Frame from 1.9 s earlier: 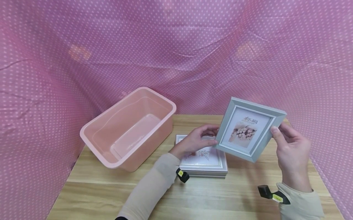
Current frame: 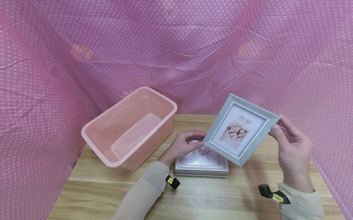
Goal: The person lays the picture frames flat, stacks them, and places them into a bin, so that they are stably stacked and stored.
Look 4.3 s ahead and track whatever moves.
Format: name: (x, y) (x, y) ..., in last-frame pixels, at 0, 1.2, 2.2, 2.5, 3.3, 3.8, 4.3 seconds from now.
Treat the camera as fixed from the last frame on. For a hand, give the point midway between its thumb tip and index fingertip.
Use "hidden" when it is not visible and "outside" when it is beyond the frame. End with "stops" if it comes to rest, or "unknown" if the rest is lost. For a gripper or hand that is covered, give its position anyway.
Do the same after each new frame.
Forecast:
grey-green picture frame: (240, 129) (228, 131) (217, 136) (213, 137) (209, 140) (206, 143) (204, 145)
left hand: (201, 140) (187, 136) (178, 130) (176, 130) stops
right hand: (271, 121) (261, 129) (249, 145) (244, 150) (236, 157) (231, 161) (227, 163)

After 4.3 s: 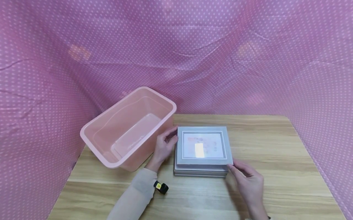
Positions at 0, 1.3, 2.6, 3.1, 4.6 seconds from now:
left hand: (174, 132) (174, 135) (168, 136) (171, 140) (171, 140)
right hand: (227, 163) (223, 167) (229, 146) (226, 144) (225, 145)

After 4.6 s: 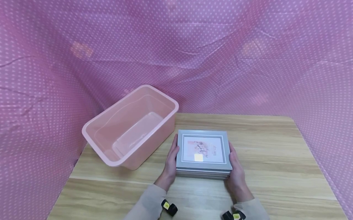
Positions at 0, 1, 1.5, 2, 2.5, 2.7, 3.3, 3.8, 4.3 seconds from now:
grey-green picture frame: (204, 150) (203, 148) (204, 146) (204, 143) (205, 140) (206, 138) (206, 131) (206, 125) (204, 117)
stack of white and silver picture frames: (204, 175) (203, 174) (204, 173) (204, 171) (205, 169) (206, 168) (207, 163) (207, 159) (207, 154)
left hand: (173, 140) (171, 138) (170, 136) (171, 133) (170, 130) (169, 128) (168, 121) (165, 116) (160, 110)
right hand: (227, 145) (228, 143) (230, 140) (232, 136) (234, 133) (235, 132) (236, 123) (237, 115) (236, 105)

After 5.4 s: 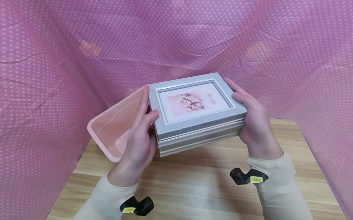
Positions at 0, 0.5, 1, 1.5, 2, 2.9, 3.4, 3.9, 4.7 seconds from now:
grey-green picture frame: (194, 102) (181, 97) (170, 96) (158, 97) (148, 96) (133, 96) (129, 99) (128, 101) (127, 104)
stack of white and silver picture frames: (202, 140) (191, 135) (181, 133) (171, 132) (162, 129) (149, 126) (144, 127) stops
left hand: (149, 98) (133, 96) (123, 96) (112, 97) (103, 97) (89, 101) (90, 105) (92, 106) (93, 110)
right hand: (225, 85) (211, 79) (200, 77) (189, 76) (178, 74) (159, 76) (151, 79) (150, 82) (146, 87)

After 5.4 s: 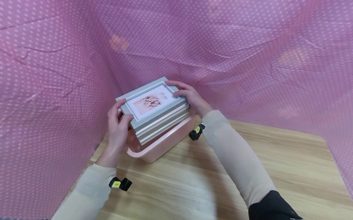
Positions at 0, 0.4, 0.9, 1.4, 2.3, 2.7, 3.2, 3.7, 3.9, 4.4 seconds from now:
grey-green picture frame: (151, 102) (149, 104) (150, 107) (150, 109) (151, 111) (151, 112) (155, 121) (156, 125) stops
stack of white and silver picture frames: (163, 125) (162, 125) (162, 126) (161, 127) (162, 129) (162, 129) (161, 133) (140, 145) (140, 145) hidden
left hand: (125, 108) (125, 109) (129, 112) (131, 112) (133, 114) (133, 115) (133, 113) (130, 112) (129, 111) (134, 114)
right hand: (166, 88) (163, 90) (162, 94) (161, 97) (161, 101) (161, 102) (161, 103) (164, 96) (167, 94) (180, 96)

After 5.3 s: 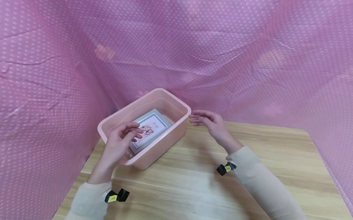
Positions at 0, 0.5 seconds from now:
left hand: (135, 129) (146, 130)
right hand: (192, 115) (207, 117)

